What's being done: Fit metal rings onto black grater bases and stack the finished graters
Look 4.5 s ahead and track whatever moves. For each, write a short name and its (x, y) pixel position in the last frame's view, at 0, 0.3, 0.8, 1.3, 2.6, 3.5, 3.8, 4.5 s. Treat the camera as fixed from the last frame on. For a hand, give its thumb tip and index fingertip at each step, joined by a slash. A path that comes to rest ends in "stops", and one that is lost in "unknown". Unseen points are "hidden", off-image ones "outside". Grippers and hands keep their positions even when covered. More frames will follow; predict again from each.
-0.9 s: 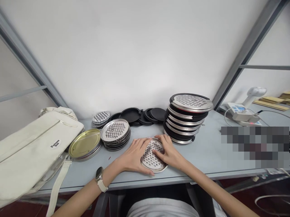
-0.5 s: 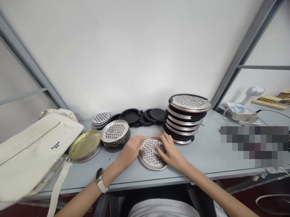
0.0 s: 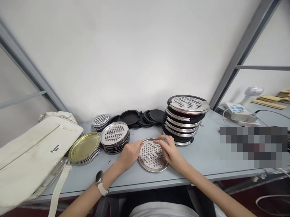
slotted steel grater lid: (115, 133) (115, 133) (115, 133) (115, 133) (114, 133) (124, 123) (154, 153) (152, 154)
left hand: (142, 146)/(143, 148) (148, 142)/(144, 146) (141, 122)/(143, 125) (142, 112)/(139, 111) (131, 133)/(128, 132) (116, 136)/(116, 135) (135, 144)/(137, 147) (137, 149)/(138, 145)
right hand: (161, 146)/(155, 145) (160, 148)/(154, 145) (163, 148)/(158, 147) (162, 149)/(157, 149) (160, 152)/(157, 154) (163, 148)/(159, 147) (170, 140)/(164, 139) (163, 143)/(159, 139)

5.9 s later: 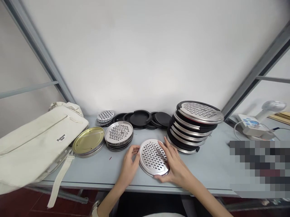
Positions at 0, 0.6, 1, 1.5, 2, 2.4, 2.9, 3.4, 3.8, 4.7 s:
perforated steel grater dish: hidden (154, 157) hidden hidden hidden hidden hidden (152, 156) (149, 160) hidden
slotted steel grater lid: (155, 157) (154, 153) (154, 154) (153, 153) (153, 152) (153, 152) (153, 153) (152, 152) (149, 157) (150, 163)
black plastic grater base: (140, 118) (140, 118) (140, 118) (140, 118) (140, 118) (140, 118) (140, 118) (140, 118) (140, 118) (145, 112)
left hand: (141, 152)/(141, 148) (142, 153)/(142, 148) (142, 154)/(141, 149) (140, 153)/(140, 149) (141, 154)/(142, 149) (141, 155)/(146, 150) (141, 156)/(142, 148) (142, 153)/(136, 145) stops
right hand: (156, 176)/(160, 142) (156, 169)/(162, 140) (156, 173)/(161, 141) (156, 169)/(162, 139) (157, 168)/(159, 142) (156, 169)/(158, 145) (157, 172)/(158, 145) (157, 173)/(156, 147) (157, 170)/(158, 144) (156, 109)/(156, 107)

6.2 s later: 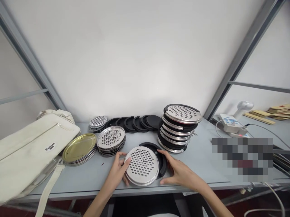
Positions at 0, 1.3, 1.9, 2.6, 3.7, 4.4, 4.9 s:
slotted steel grater lid: (142, 165) (140, 161) (142, 162) (142, 162) (145, 160) (141, 154) (141, 154)
black plastic grater base: (152, 160) (148, 159) (146, 160) (146, 160) (149, 157) (143, 150) (143, 150)
left hand: (131, 158)/(126, 155) (128, 158)/(127, 150) (130, 160)/(131, 154) (138, 181)/(130, 158) (138, 175)/(130, 152) (143, 169)/(147, 157) (141, 170)/(146, 157)
right hand: (162, 182)/(159, 150) (155, 177)/(158, 151) (154, 177)/(156, 151) (157, 173)/(155, 149) (197, 134)/(197, 135) (191, 136)/(192, 137) (190, 136)/(192, 138)

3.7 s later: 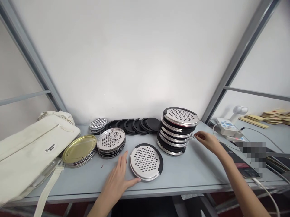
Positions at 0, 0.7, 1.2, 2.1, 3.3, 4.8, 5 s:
slotted steel grater lid: (145, 162) (141, 155) stops
black plastic grater base: (149, 159) (143, 152) stops
small metal ring clip: (193, 137) (190, 137) (190, 138) hidden (144, 138) stops
left hand: (137, 177)/(130, 153) (143, 171)/(147, 159) (141, 172)/(146, 159) (141, 172)/(146, 159) (145, 136)/(144, 137) (140, 134)/(142, 135) (141, 135)/(142, 137)
right hand: (195, 136)/(195, 137) (190, 138)/(191, 139) (188, 139)/(191, 141) (189, 138)/(189, 139) (143, 137)/(145, 143) (143, 140)/(145, 139) (144, 140)/(145, 139)

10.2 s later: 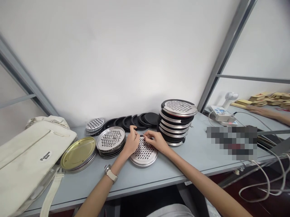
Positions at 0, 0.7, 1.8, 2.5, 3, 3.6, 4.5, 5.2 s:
left hand: (138, 134)/(138, 129) (143, 136)/(144, 135) (141, 133)/(142, 134) (143, 134)/(143, 136) stops

